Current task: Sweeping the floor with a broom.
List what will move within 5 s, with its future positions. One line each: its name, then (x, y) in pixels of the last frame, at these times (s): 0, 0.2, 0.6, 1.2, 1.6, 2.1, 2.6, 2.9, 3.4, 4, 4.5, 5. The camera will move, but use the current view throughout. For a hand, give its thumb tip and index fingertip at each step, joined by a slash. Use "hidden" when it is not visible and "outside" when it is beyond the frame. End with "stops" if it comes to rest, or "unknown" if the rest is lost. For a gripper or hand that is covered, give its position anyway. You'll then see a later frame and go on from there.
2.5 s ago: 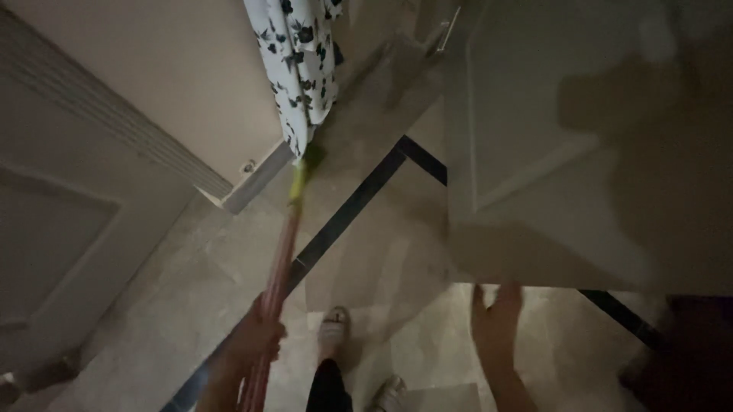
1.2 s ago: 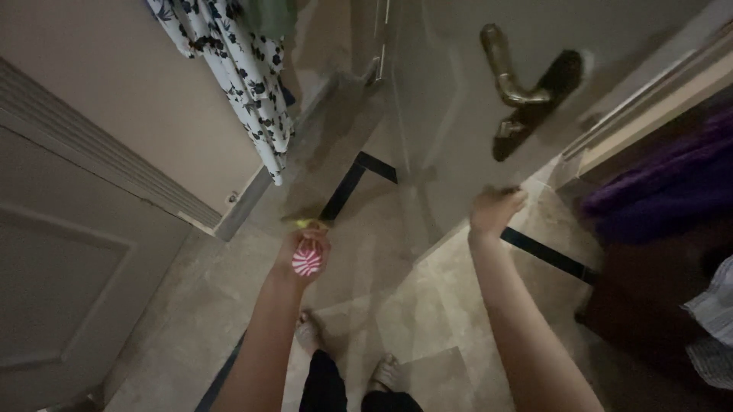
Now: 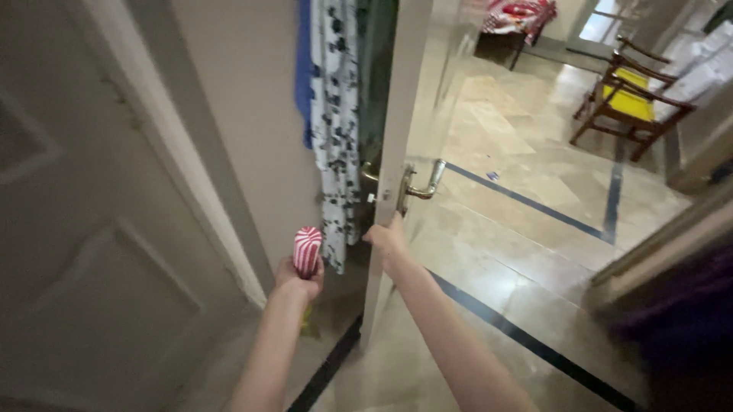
broom with red and white striped handle: (307, 269) (290, 260) (287, 279) (258, 324) (264, 320) (255, 354) (292, 375) (333, 389) (400, 370) (532, 335) outside (437, 358)
white panelled door with brass handle: (418, 126) (415, 112) (411, 122) (376, 141) (368, 147) (362, 161) (383, 182) stops
left hand: (297, 256)/(305, 247) (281, 249)/(287, 240) (274, 274)/(282, 264) (240, 330)/(249, 314) (243, 323)/(256, 310) (241, 343)/(251, 341) (281, 368)/(287, 363) (348, 393)/(345, 391) (411, 376)/(411, 381) (550, 355)/(547, 357) outside (477, 377)/(455, 387)
right hand: (370, 233)/(379, 210) (358, 220)/(368, 200) (339, 232)/(352, 208) (287, 253)/(285, 214) (269, 264)/(277, 223) (291, 264)/(282, 219) (326, 300)/(309, 292) (379, 327)/(363, 321) (472, 314)/(454, 305) (576, 276)/(560, 271) (555, 301)/(541, 302) (496, 304)/(487, 309)

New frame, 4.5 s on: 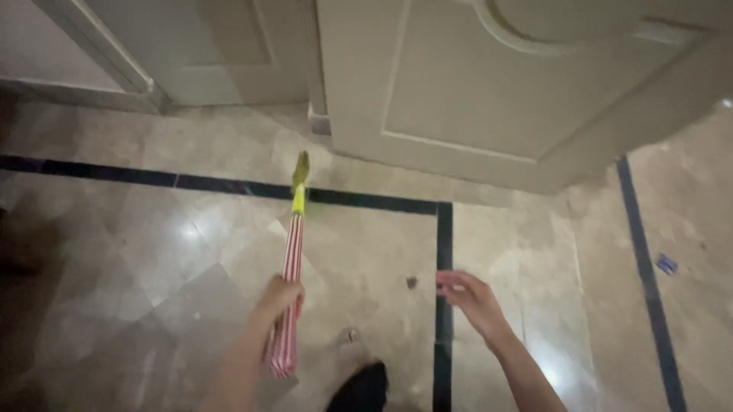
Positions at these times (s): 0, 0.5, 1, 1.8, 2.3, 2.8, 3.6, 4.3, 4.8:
broom with red and white striped handle: (293, 254) (356, 236) (323, 202) (358, 182) (354, 175) (397, 184) (412, 185) (485, 220) (369, 217)
left hand: (299, 296)/(292, 291) (359, 275)/(342, 262) (328, 235)/(311, 214) (360, 205)/(347, 184) (355, 191)/(343, 185) (395, 213)/(394, 194) (405, 215)/(396, 192) (484, 247)/(477, 227) (374, 241)/(358, 223)
right hand: (444, 286)/(438, 277) (409, 236)/(403, 234) (443, 210)/(437, 206) (462, 198)/(454, 197) (436, 203)/(431, 201) (448, 202)/(442, 200) (523, 208)/(512, 205) (508, 217)/(496, 213) (499, 201)/(488, 195)

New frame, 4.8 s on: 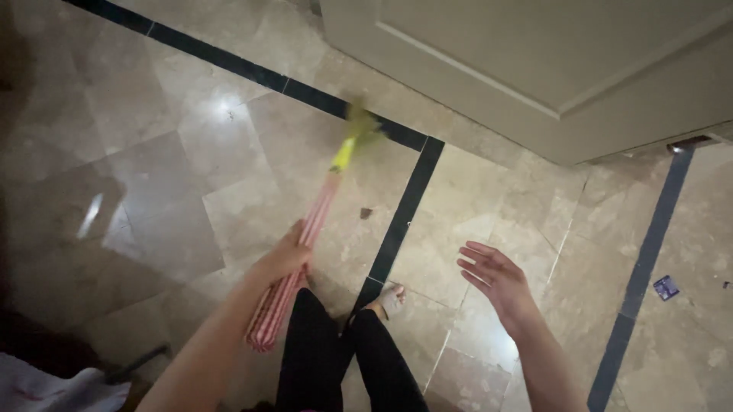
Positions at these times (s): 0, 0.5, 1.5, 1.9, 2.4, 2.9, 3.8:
broom with red and white striped handle: (317, 217) (392, 267) (398, 294) (314, 250) (401, 231) (380, 213) (354, 193)
small dark scrap of debris: (365, 213) (365, 213) (508, 246) (589, 256) stops
left hand: (311, 253)/(304, 220) (359, 315)/(382, 271) (369, 337)/(378, 312) (306, 289)/(309, 261) (369, 295)/(371, 266) (392, 273)/(393, 236) (353, 214)/(343, 185)
right hand: (481, 263)/(471, 245) (421, 269)/(411, 253) (444, 276)/(431, 255) (490, 291)/(476, 276) (502, 287)/(487, 267) (499, 277)/(480, 271) (485, 227)/(476, 210)

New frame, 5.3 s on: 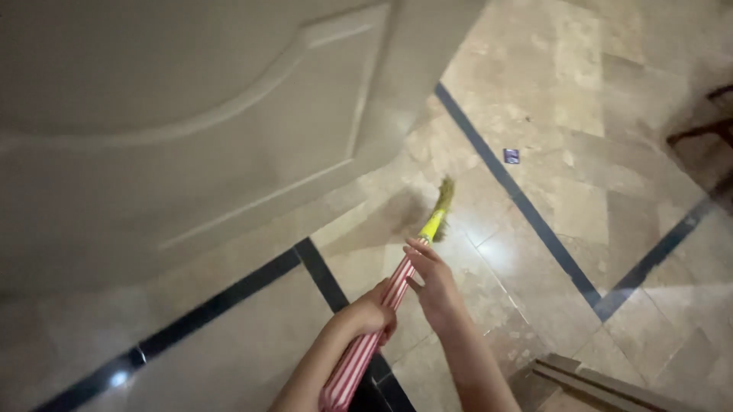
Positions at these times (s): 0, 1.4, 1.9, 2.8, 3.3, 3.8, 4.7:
broom with red and white striped handle: (397, 286) (443, 292) outside (423, 254) (417, 362) (463, 255) (536, 295)
left hand: (388, 328)/(393, 278) (422, 298)/(413, 287) outside (407, 258)/(415, 254) (384, 336)/(396, 336) (444, 252)/(450, 252) (526, 281)/(540, 285)
right hand: (415, 256)/(409, 240) outside/(479, 401) outside outside/(436, 403) outside outside (590, 406)/(576, 397)

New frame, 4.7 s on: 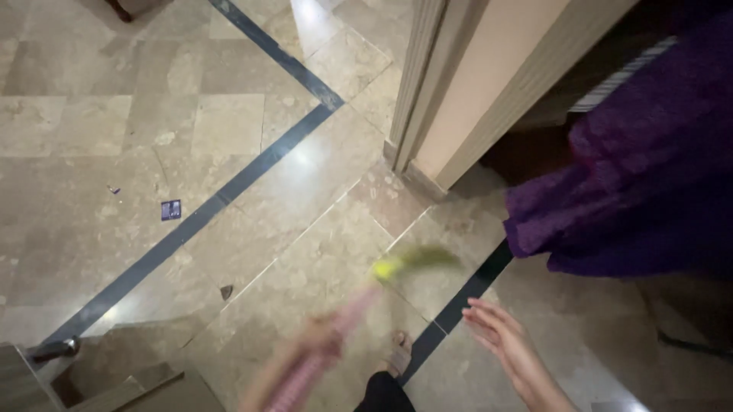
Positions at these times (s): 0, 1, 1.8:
broom with red and white striped handle: (353, 311) (315, 179) (180, 160)
left hand: (336, 330)/(339, 304) (306, 198)/(305, 183) (189, 190)/(192, 196)
right hand: (481, 303)/(468, 298) (385, 172)/(376, 177) (246, 97)/(241, 108)

